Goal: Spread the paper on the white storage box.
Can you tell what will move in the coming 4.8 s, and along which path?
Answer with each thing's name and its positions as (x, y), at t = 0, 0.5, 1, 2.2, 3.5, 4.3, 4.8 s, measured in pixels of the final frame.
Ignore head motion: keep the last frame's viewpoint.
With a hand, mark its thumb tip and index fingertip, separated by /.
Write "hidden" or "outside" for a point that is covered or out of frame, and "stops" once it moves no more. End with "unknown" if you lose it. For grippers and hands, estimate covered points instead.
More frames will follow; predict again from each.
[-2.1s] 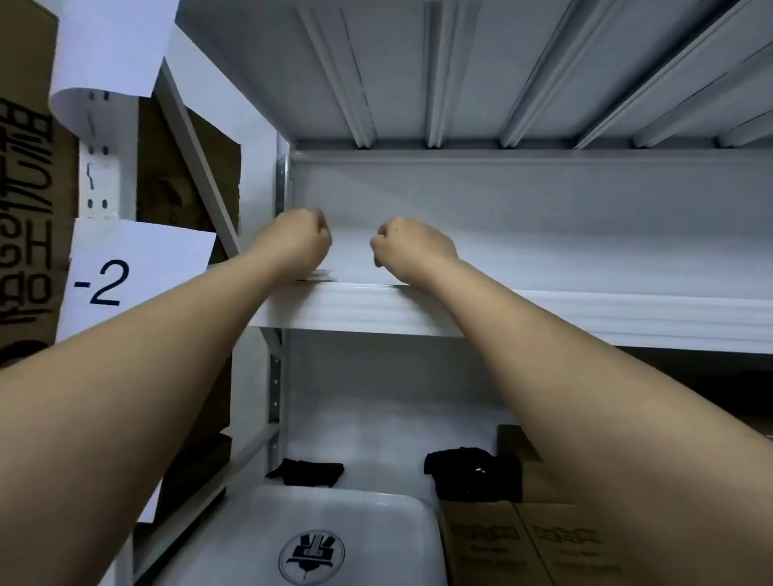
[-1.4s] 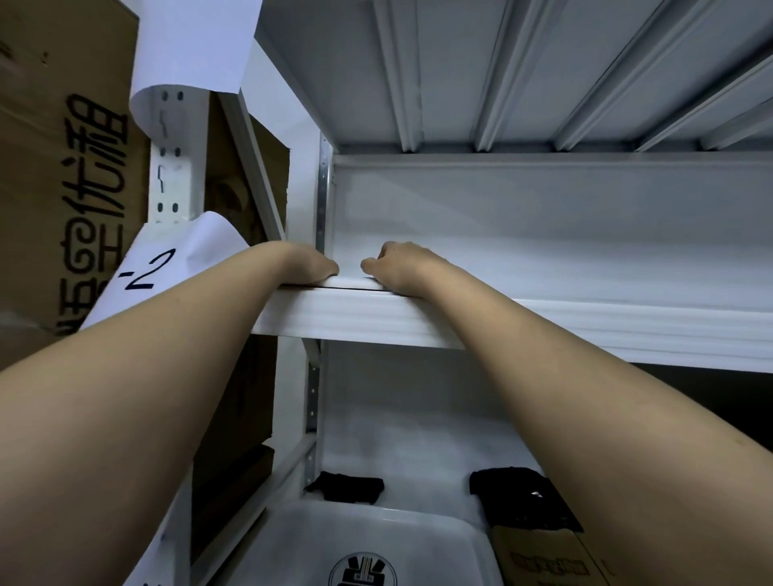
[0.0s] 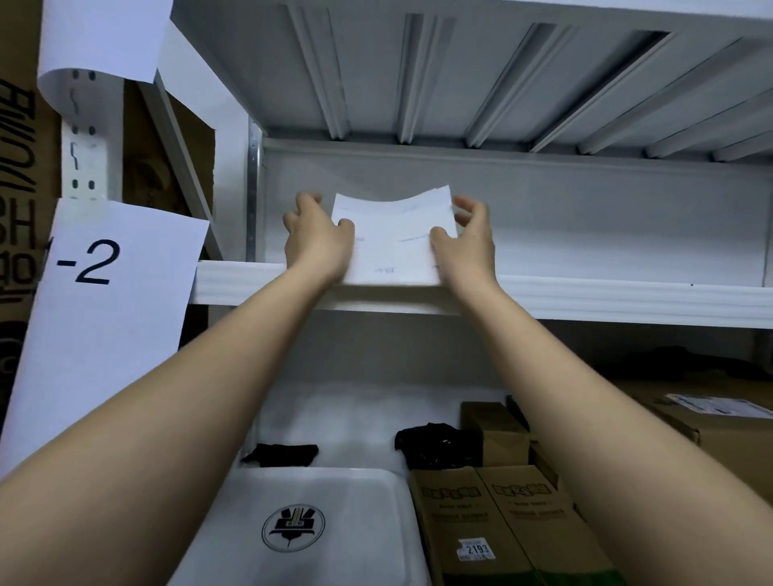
white quilted paper sheet: (391, 239) (404, 298) (385, 437) (305, 499) (299, 478) (304, 535) (297, 541)
left hand: (337, 215)/(316, 194) (338, 258)/(341, 268) (326, 405)/(334, 426) (278, 492)/(273, 489) (246, 476)/(255, 480) (321, 545)/(318, 506) (318, 519)/(314, 498)
right hand: (440, 230)/(454, 200) (456, 295)/(479, 270) (433, 436)/(436, 429) (335, 499)/(338, 486) (356, 448)/(346, 463) (334, 500)/(336, 489) (317, 509)/(323, 513)

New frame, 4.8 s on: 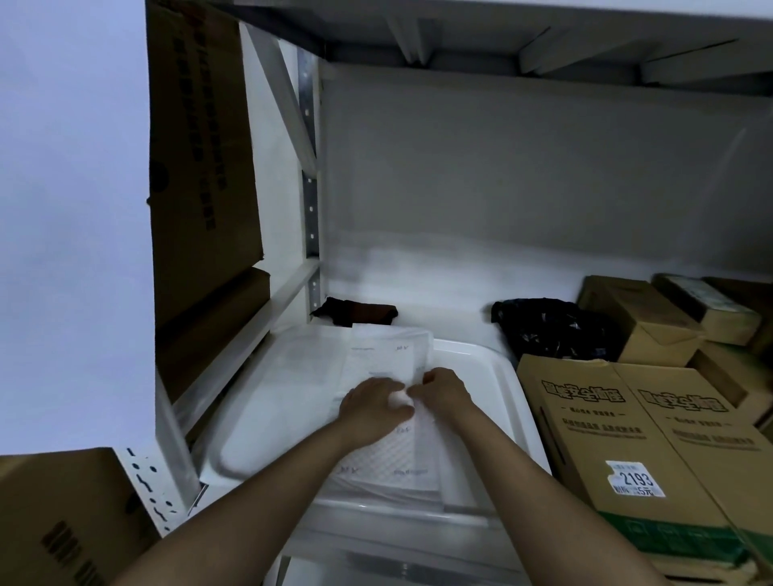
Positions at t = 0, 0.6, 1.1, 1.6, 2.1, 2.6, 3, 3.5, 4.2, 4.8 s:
white quilted paper sheet: (384, 417) (360, 418) (335, 401) (345, 414) (347, 417) (354, 421) (364, 410) (379, 409) (379, 419) (376, 417)
left hand: (412, 404)/(403, 375) (348, 339)/(322, 324) (267, 368)/(266, 343) (329, 397)/(318, 363) (332, 393)/(331, 383) (351, 365)/(362, 366) (438, 356)/(436, 335) (478, 406)/(471, 370) (403, 370)/(388, 341) (338, 354)/(306, 330)
right hand: (408, 390)/(416, 396) (342, 328)/(332, 332) (283, 387)/(295, 357) (329, 378)/(340, 361) (347, 379)/(351, 359) (380, 338)/(382, 355) (466, 332)/(463, 318) (525, 356)/(503, 351) (443, 367)/(464, 347) (437, 363)/(469, 353)

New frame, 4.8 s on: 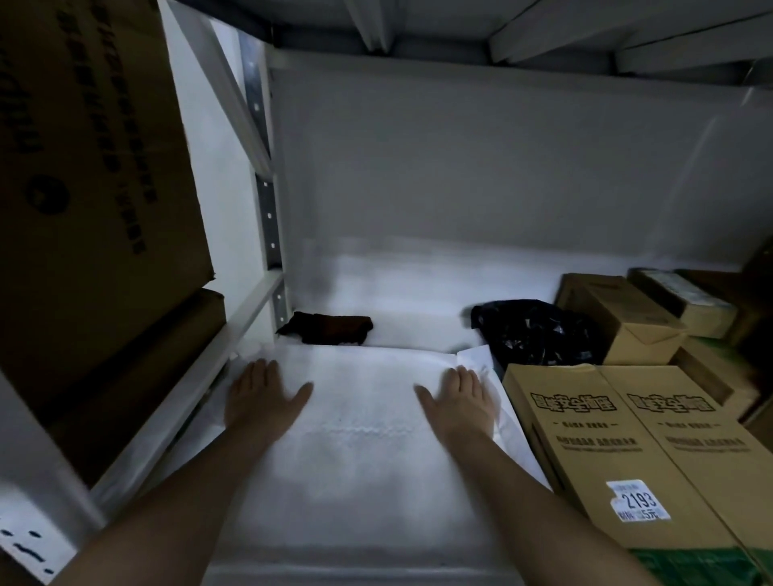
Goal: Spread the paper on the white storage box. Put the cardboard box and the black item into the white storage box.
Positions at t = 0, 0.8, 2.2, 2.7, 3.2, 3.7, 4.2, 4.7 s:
green-striped cardboard box with 2193 label: (616, 474) (616, 474) (616, 474) (616, 474) (616, 474) (621, 488) (628, 492) (631, 497)
left hand: (309, 379)/(271, 354) (358, 427)/(333, 384) (308, 510)/(279, 472) (443, 446)/(443, 453) (642, 466)/(580, 424) (632, 458)/(567, 435) (609, 421)/(596, 430) (611, 425)/(622, 446)
right hand: (419, 382)/(451, 366) (396, 412)/(417, 384) (445, 509)/(470, 487) (539, 454)/(526, 440) (630, 479)/(631, 431) (646, 462)/(641, 428) (653, 430)/(634, 436) (679, 431)/(671, 436)

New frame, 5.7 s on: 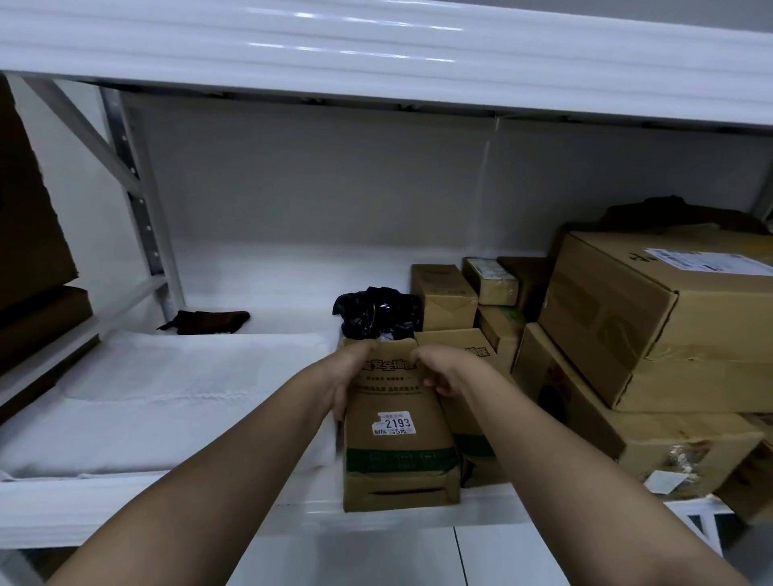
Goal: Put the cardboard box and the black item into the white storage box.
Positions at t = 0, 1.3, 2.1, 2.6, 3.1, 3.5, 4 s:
green-striped cardboard box with 2193 label: (395, 419) (377, 385) (352, 360) (290, 360) (218, 363) (165, 361) (153, 374)
left hand: (384, 343)/(389, 369) (395, 326)/(390, 357) (338, 299)/(364, 326) unknown
right hand: (413, 357)/(417, 364) (396, 324)/(396, 340) (399, 290)/(380, 289) (362, 297)/(346, 289) (288, 294)/(276, 289) (202, 295)/(204, 293) (188, 324)/(174, 328)

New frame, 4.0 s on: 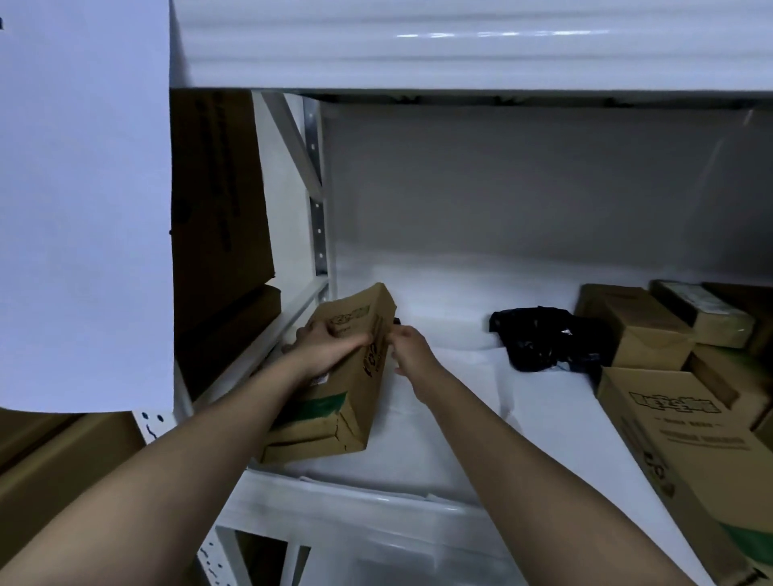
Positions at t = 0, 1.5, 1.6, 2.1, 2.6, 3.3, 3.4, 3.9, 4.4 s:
green-striped cardboard box with 2193 label: (332, 377) (294, 406) (295, 405) (296, 405) (293, 388) stops
green-striped cardboard box: (707, 465) (707, 465) (707, 465) (707, 465) (707, 465) (707, 465) (707, 465) (690, 477) (676, 459)
left hand: (381, 329)/(341, 329) (357, 379)/(320, 345) (359, 375)/(332, 347) (359, 369)/(335, 352) (406, 340)/(399, 358) (651, 416)/(595, 388) (679, 424)/(619, 399) (702, 430)/(637, 425) (719, 407)/(649, 407)
right hand: (387, 337)/(374, 340) (376, 398)/(381, 379) (375, 398)/(381, 379) (374, 400)/(381, 379) (442, 357)/(439, 361) (671, 403)/(702, 377) (695, 414)/(727, 390) (729, 437)/(742, 438) (713, 412)/(717, 415)

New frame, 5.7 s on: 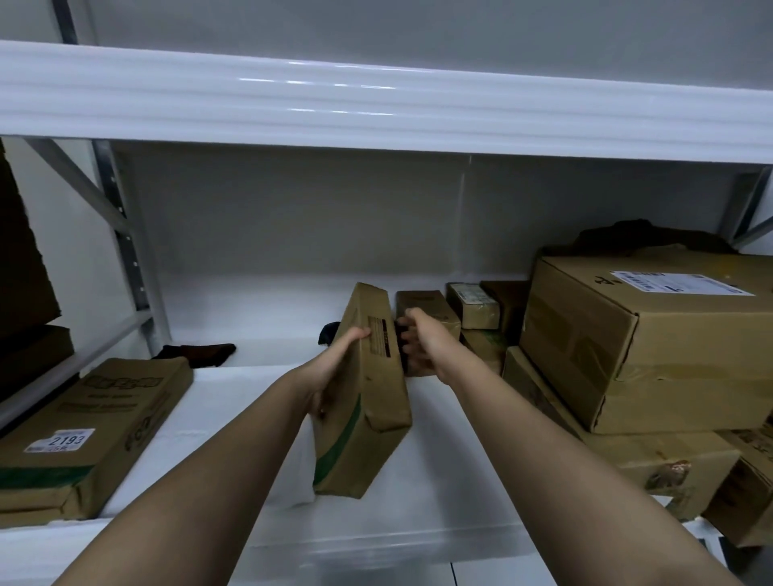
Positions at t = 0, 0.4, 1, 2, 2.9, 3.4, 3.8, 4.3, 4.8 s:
green-striped cardboard box: (362, 389) (340, 382) (278, 376) (198, 417) (184, 428) (181, 429) (177, 429) (176, 422) (176, 422)
right hand: (405, 313)/(394, 325) (371, 297)/(393, 280) (360, 313)/(352, 315) (253, 357)/(259, 372) (249, 384)/(254, 404) (253, 389)/(255, 401) (248, 390)/(251, 401) (279, 367)/(288, 382) (346, 353)/(343, 359)

